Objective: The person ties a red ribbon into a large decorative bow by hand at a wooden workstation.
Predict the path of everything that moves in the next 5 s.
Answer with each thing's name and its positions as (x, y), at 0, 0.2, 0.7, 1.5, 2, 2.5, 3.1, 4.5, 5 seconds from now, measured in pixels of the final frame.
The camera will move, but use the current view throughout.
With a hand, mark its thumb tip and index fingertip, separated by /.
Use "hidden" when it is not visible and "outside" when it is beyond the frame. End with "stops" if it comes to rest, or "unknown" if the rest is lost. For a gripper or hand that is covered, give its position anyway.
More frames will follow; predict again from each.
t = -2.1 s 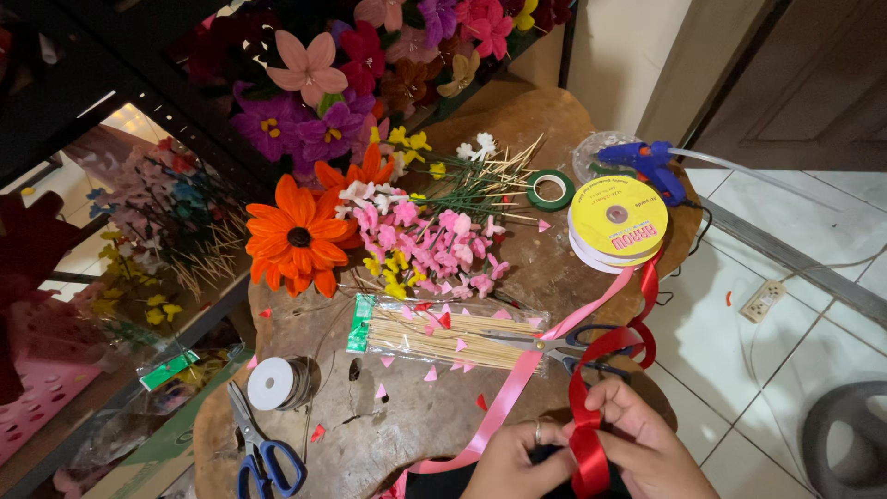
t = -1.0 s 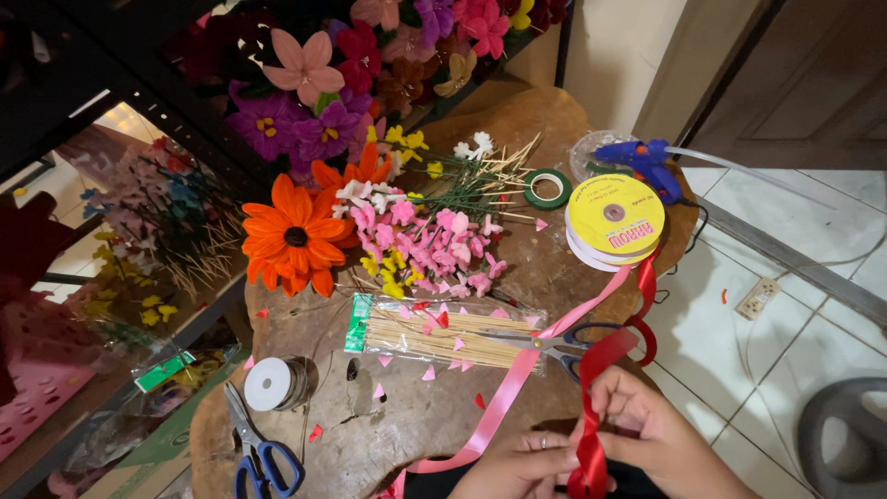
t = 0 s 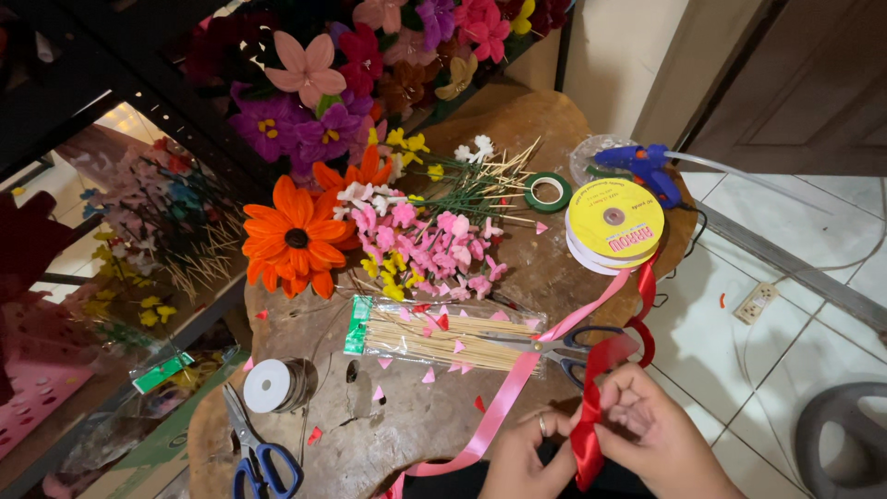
red satin ribbon: (588, 423) (588, 425) (604, 442) (600, 446) (588, 446) (578, 466) (572, 405) (565, 447) (504, 433)
left hand: (579, 437)/(580, 446) (590, 455)/(593, 452) (592, 460)/(598, 461) (590, 477)/(595, 470) (584, 475)/(583, 468) (566, 493)/(563, 486) (562, 411)/(554, 418) (558, 460)/(551, 455) (494, 437)/(483, 445)
right hand: (590, 428)/(606, 410) (585, 434)/(596, 414) (607, 442)/(620, 424) (588, 455)/(601, 428) (623, 404)/(606, 383) (558, 450)/(570, 455) (592, 394)/(573, 379) (593, 406)/(550, 374) (634, 321)/(607, 325)

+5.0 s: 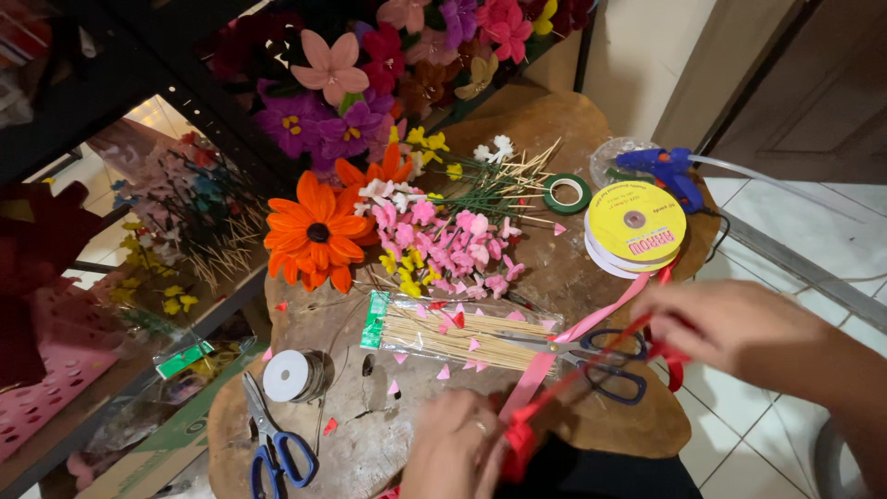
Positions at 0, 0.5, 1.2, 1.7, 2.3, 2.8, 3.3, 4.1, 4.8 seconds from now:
red satin ribbon: (521, 430) (530, 403) (571, 406) (574, 405) (580, 406) (572, 403) (570, 403) (571, 402) (563, 394)
left hand: (511, 432)/(499, 440) (494, 410)/(495, 400) (566, 416)/(559, 421) (566, 406)/(560, 411) (572, 412)/(564, 415) (567, 409)/(566, 411) (571, 415)/(565, 417) (566, 412)/(565, 409) (568, 407)/(562, 408)
right hand: (654, 323)/(627, 326) (630, 413)/(624, 439) (585, 402)/(591, 388) (598, 405)/(597, 390) (596, 409)/(584, 381) (595, 411)/(599, 407) (596, 416)/(600, 407) (595, 414)/(594, 409) (591, 420)/(592, 406)

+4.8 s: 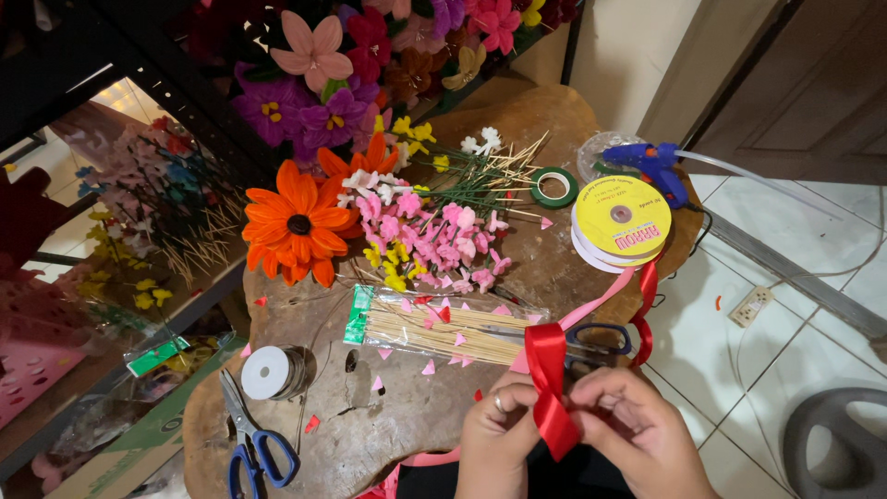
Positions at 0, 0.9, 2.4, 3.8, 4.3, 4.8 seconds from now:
red satin ribbon: (550, 392) (540, 394) (573, 399) (572, 397) (568, 398) (568, 404)
left hand: (555, 405)/(550, 407) (550, 395)/(548, 389) (572, 410)/(572, 405) (565, 404)/(564, 401) stops
right hand: (578, 418)/(579, 405) (573, 425)/(566, 396) (600, 418)/(599, 360) (589, 403)/(594, 345) (585, 407)/(586, 345) (585, 407)/(592, 334)

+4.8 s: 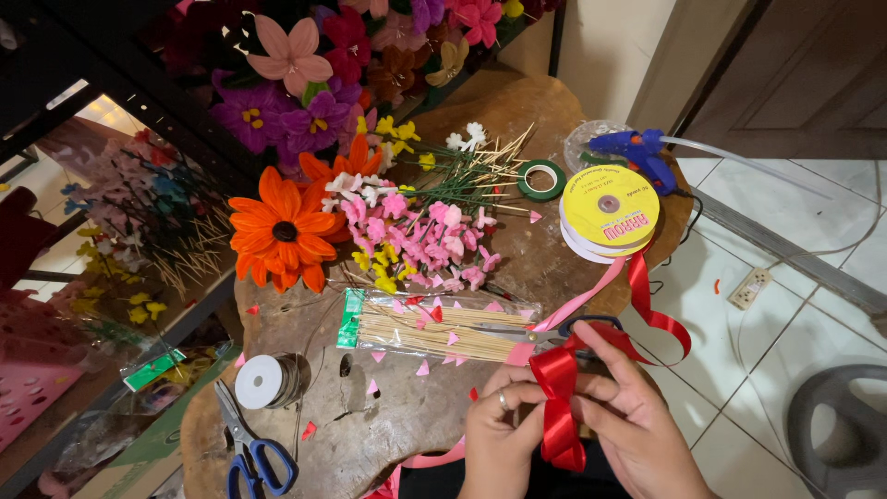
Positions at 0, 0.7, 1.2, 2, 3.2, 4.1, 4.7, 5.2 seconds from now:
red satin ribbon: (559, 399) (556, 401) (544, 387) (556, 398) (558, 400) (562, 387) (552, 390) (560, 409)
left hand: (554, 398)/(555, 398) (550, 396)/(553, 398) (544, 388)/(531, 388) (557, 395)/(550, 397) (553, 391)/(558, 393) (561, 383)/(565, 364) (545, 391)/(541, 397) (552, 407)/(548, 407)
right hand: (576, 401)/(581, 327) (574, 402)/(587, 324) (573, 404)/(614, 325) (567, 393)/(587, 319) (570, 394)/(594, 331) (575, 391)/(598, 332) (565, 398)/(583, 327) (564, 410)/(572, 361)

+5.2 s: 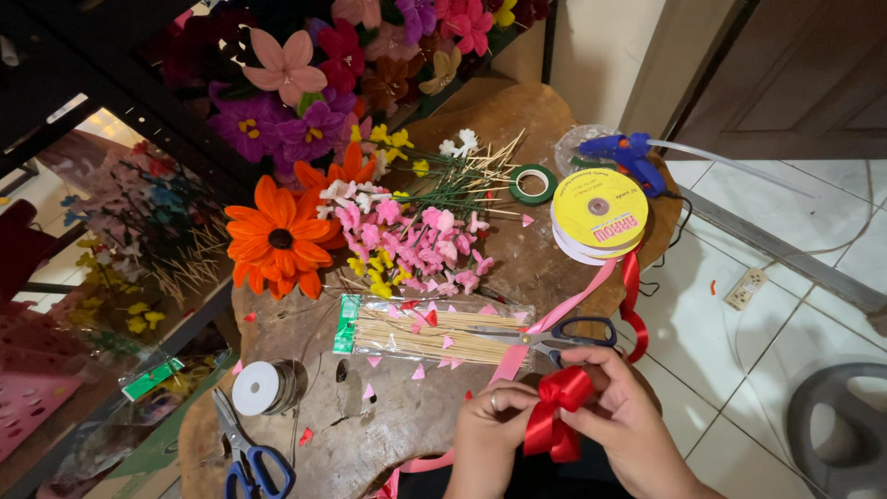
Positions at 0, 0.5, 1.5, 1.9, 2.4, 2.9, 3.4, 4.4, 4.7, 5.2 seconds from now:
red satin ribbon: (554, 409) (554, 410) (546, 397) (538, 403) (563, 411) (568, 420) (536, 442) (459, 430) (467, 378) (512, 375)
left hand: (547, 407)/(542, 408) (552, 411)/(546, 411) (542, 395)/(543, 398) (550, 405)/(546, 403) (563, 419)/(555, 417) (563, 424)/(561, 418) (538, 455)/(540, 457) (448, 442)/(437, 447) (473, 401)/(466, 401) (514, 404)/(505, 399)
right hand: (557, 410)/(565, 361) (557, 413)/(564, 348) (569, 403)/(568, 350) (594, 388)/(587, 370) (577, 424)/(572, 418) (571, 433)/(564, 390) (600, 375)/(561, 375) (666, 286)/(690, 304) (597, 317)/(615, 320) (529, 395)/(522, 387)

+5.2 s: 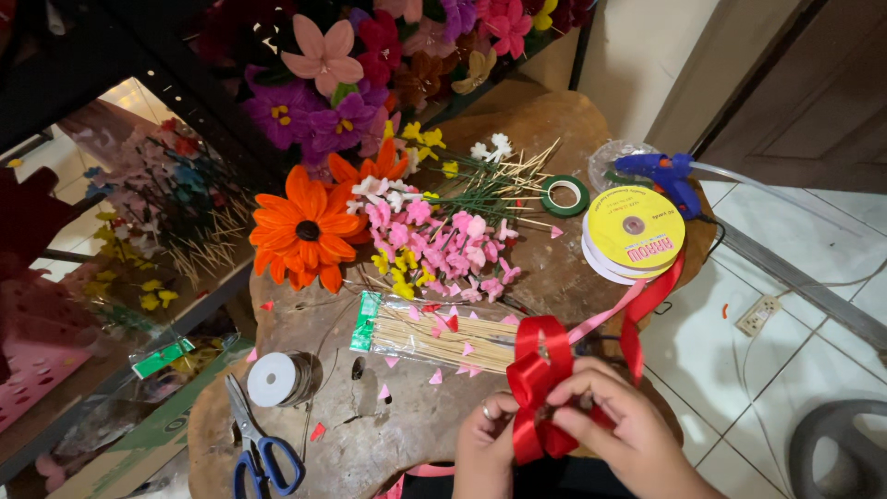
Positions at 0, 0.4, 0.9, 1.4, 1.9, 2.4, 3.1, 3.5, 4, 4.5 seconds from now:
red satin ribbon: (538, 391) (549, 399) (567, 399) (567, 389) (561, 390) (551, 386) (537, 394) (511, 375) (441, 394) (349, 419)
left hand: (536, 419)/(527, 413) (545, 423)/(543, 423) (563, 412)/(558, 410) (560, 406)/(561, 401) (561, 406)/(558, 412) (553, 402)/(555, 409) (542, 403)/(531, 407) (529, 398)/(521, 362) unknown
right hand: (558, 414)/(551, 405) (564, 419)/(579, 358) (581, 419)/(603, 336) (585, 403)/(588, 397) (583, 407)/(582, 405) (577, 411)/(575, 415) (570, 435)/(581, 443) (648, 326)/(618, 307) (657, 239)/(634, 241) (571, 289)/(567, 261)

